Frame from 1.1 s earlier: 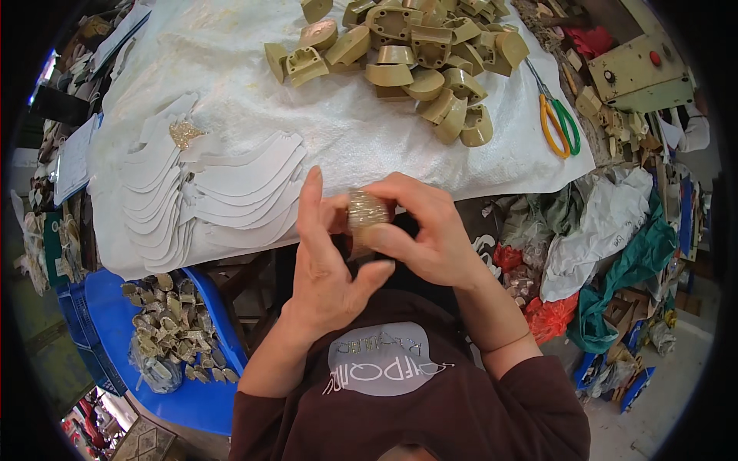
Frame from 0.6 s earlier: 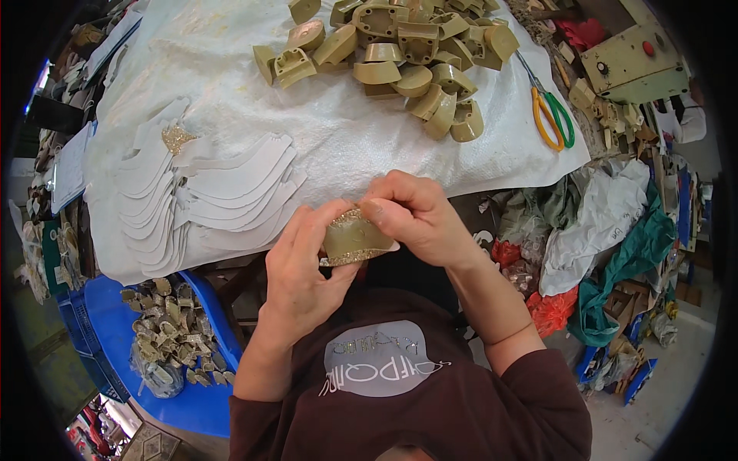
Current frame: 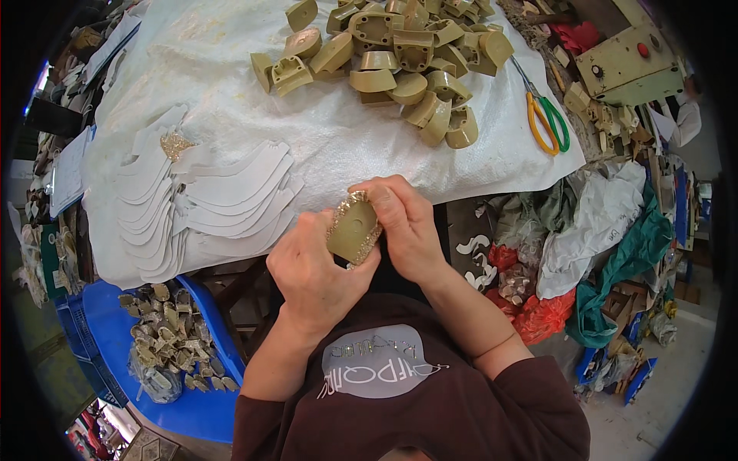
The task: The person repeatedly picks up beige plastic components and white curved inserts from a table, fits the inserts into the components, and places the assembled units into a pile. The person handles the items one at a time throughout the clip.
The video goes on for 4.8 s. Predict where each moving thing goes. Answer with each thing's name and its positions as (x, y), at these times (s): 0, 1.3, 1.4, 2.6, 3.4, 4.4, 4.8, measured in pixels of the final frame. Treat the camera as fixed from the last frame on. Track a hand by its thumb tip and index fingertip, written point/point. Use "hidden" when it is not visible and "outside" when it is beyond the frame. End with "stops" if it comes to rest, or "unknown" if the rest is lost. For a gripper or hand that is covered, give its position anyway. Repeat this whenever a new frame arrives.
beige plastic heel wrapped in gold glitter: (353, 229) (372, 253) (371, 252) (261, 256) hidden hidden hidden
white curved insert: (238, 181) (238, 181) (238, 181) (238, 181) (232, 185) (371, 180) (389, 134)
plain beige plastic heel: (462, 128) (462, 128) (462, 128) (462, 128) (462, 128) (463, 124) (462, 159)
left hand: (364, 234)/(335, 214) (359, 262)/(356, 257) (358, 260)/(355, 257) (260, 267)/(246, 269) (250, 229)/(249, 214) (390, 188)/(411, 149) (407, 145)/(421, 109)
right hand: (372, 194)/(349, 193) (369, 218)/(350, 229) (368, 218)/(349, 233) (312, 211)/(291, 180) (274, 180)/(269, 182) (452, 126)/(466, 115) (461, 166)/(470, 136)

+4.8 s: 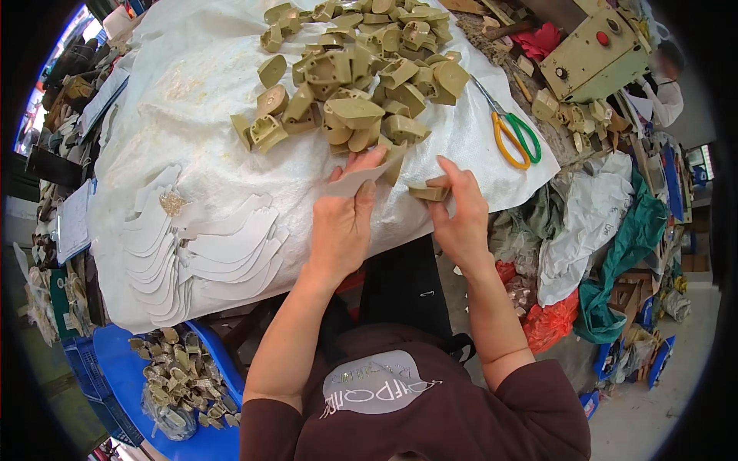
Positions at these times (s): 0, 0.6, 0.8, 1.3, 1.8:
white curved insert: (356, 180) (293, 231) (293, 250) (282, 272) (281, 274)
plain beige plastic heel: (429, 191) (434, 197) (422, 218) (319, 288) (309, 281)
left hand: (374, 187)/(383, 152) (290, 236)/(305, 207) (280, 256)/(296, 227) (279, 284)/(306, 244) (284, 293)/(298, 256)
right hand: (432, 196)/(435, 168) (446, 199)/(442, 172) (424, 234)/(429, 196) (336, 272)/(333, 271) (325, 278)/(319, 273)

